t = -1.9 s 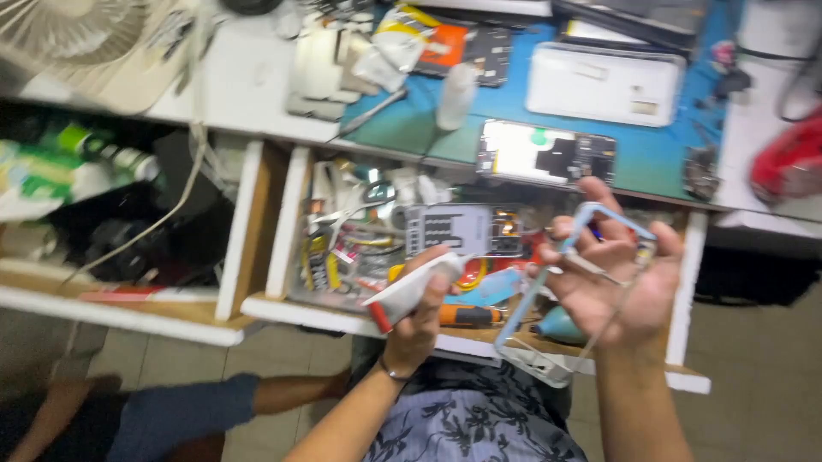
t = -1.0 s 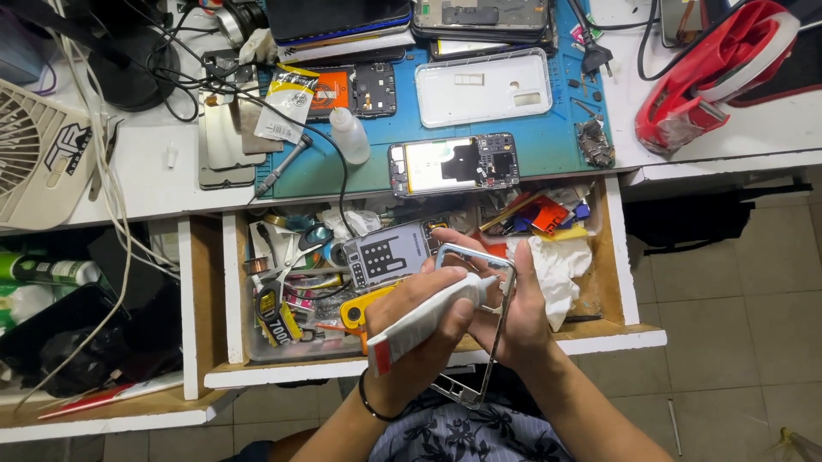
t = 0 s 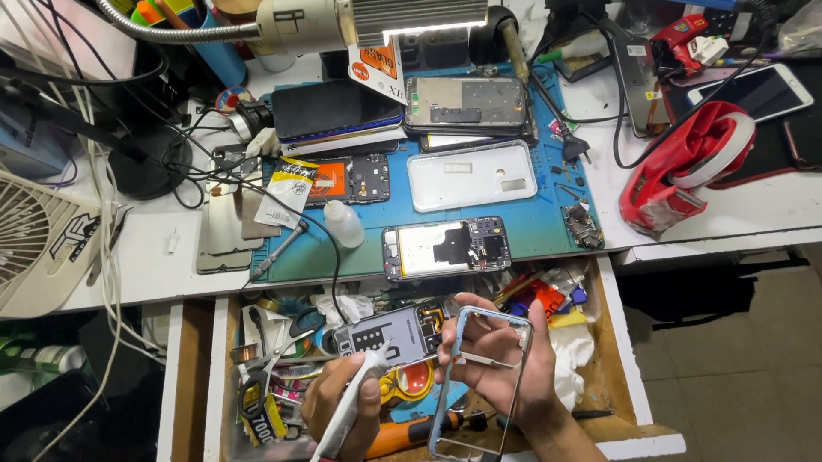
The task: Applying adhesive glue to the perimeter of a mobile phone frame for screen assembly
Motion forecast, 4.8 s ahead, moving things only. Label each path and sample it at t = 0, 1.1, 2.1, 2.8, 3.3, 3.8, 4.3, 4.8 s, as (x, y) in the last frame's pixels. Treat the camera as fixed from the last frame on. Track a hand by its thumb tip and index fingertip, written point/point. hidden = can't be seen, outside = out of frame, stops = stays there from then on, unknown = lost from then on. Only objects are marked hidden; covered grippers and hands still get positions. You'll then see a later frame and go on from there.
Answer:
white glue tube with red stripe: (347, 411) (397, 381) (433, 371) stops
light blue hollow phone frame: (480, 388) (456, 376) (457, 370) stops
left hand: (371, 380)/(359, 360) (435, 367)/(428, 329) (462, 352)/(459, 328) stops
right hand: (537, 301)/(457, 303) (503, 284)/(425, 284) stops

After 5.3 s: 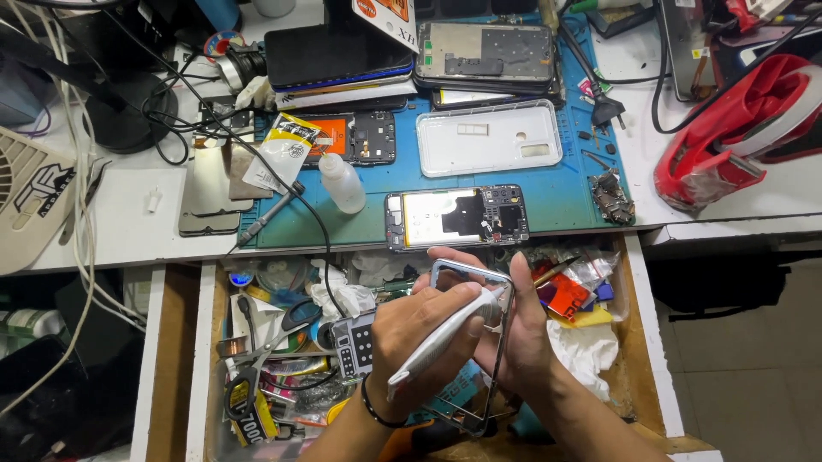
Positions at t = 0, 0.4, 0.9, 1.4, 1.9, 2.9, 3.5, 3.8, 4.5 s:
right hand: (522, 253)/(430, 253) (518, 250)/(432, 252) (520, 250)/(432, 254) (526, 256)/(434, 252) (532, 263)/(434, 255) stops

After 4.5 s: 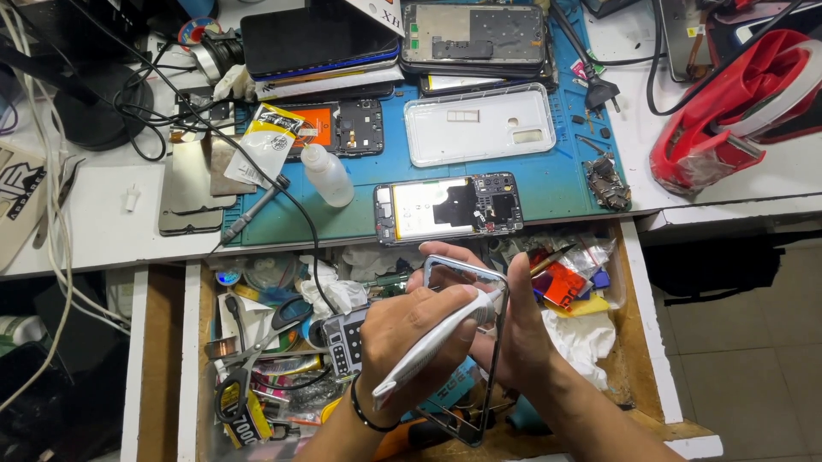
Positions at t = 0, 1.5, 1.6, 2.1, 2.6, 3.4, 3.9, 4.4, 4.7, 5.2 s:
left hand: (469, 321)/(472, 295) (463, 321)/(466, 294) (465, 321)/(470, 293) (467, 321)/(472, 299) (465, 321)/(474, 301) (469, 324)/(482, 310) (470, 324)/(482, 314) (472, 327)/(486, 327) (478, 331)/(485, 321) (480, 328)/(486, 329)

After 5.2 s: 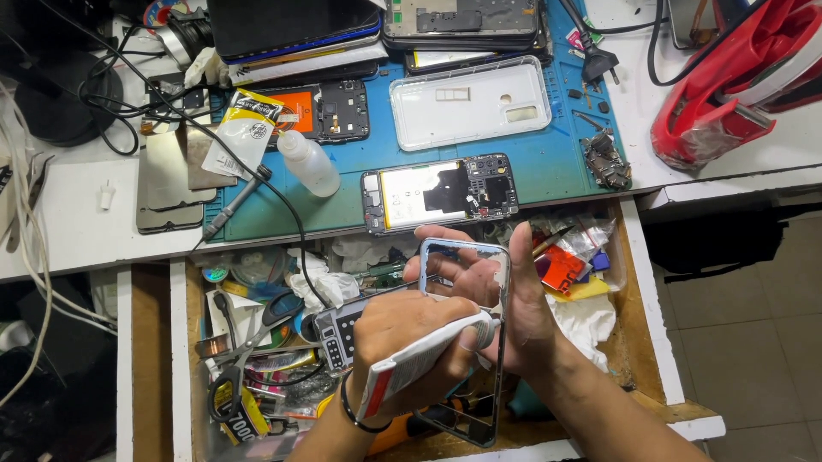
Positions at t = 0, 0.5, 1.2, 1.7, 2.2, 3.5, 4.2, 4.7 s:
white glue tube with red stripe: (423, 355) (424, 358) (425, 365) (427, 370) (426, 374) (431, 380) (435, 384) (435, 389)
left hand: (471, 324)/(478, 323) (474, 328)/(484, 333) (476, 336)/(487, 334) (480, 346)/(490, 343) (481, 351)/(488, 349) (485, 357)/(492, 356) (491, 360)/(495, 357) (493, 362)/(497, 359)

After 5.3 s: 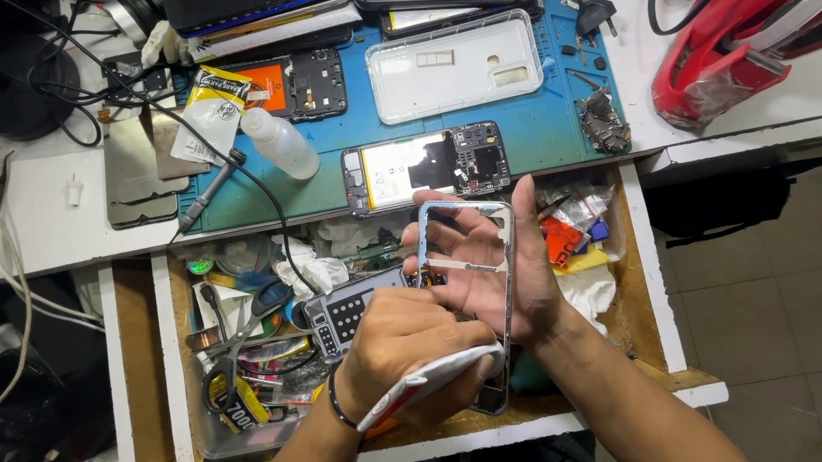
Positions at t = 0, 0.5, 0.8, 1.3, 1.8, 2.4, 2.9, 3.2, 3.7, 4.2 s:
white glue tube with red stripe: (426, 379) (430, 379) (432, 379) (433, 383) (434, 388) (436, 390) stops
light blue hollow phone frame: (464, 307) (466, 302) (467, 300) (470, 296) (472, 294) (477, 287) (481, 281) (482, 278) (489, 274) (491, 272)
left hand: (487, 353)/(492, 348) (492, 353)/(494, 347) (496, 354)/(498, 351) (498, 357)/(500, 351) (503, 367)/(502, 358) (501, 370)/(503, 366) stops
right hand: (529, 181)/(415, 200) (534, 177)/(419, 197) (535, 177)/(419, 194) (538, 172)/(423, 190) (543, 172)/(426, 188) (553, 166)/(433, 181) (559, 164)/(441, 174) (565, 162)/(445, 169) (574, 159)/(452, 164) (579, 156)/(458, 162)

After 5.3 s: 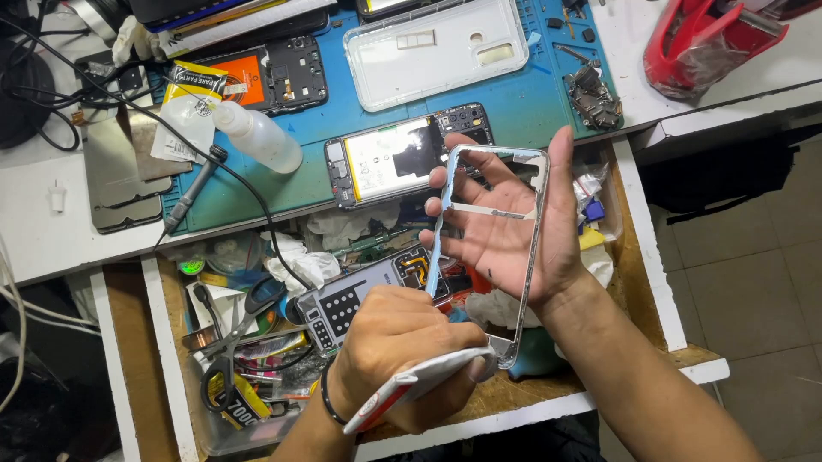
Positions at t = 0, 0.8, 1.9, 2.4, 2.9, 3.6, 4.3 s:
left hand: (482, 356)/(482, 351) (485, 354)/(487, 347) (483, 349)/(486, 343) (488, 356)/(491, 350) (484, 353)/(481, 349) (473, 347)/(467, 350) (466, 343)/(463, 353)

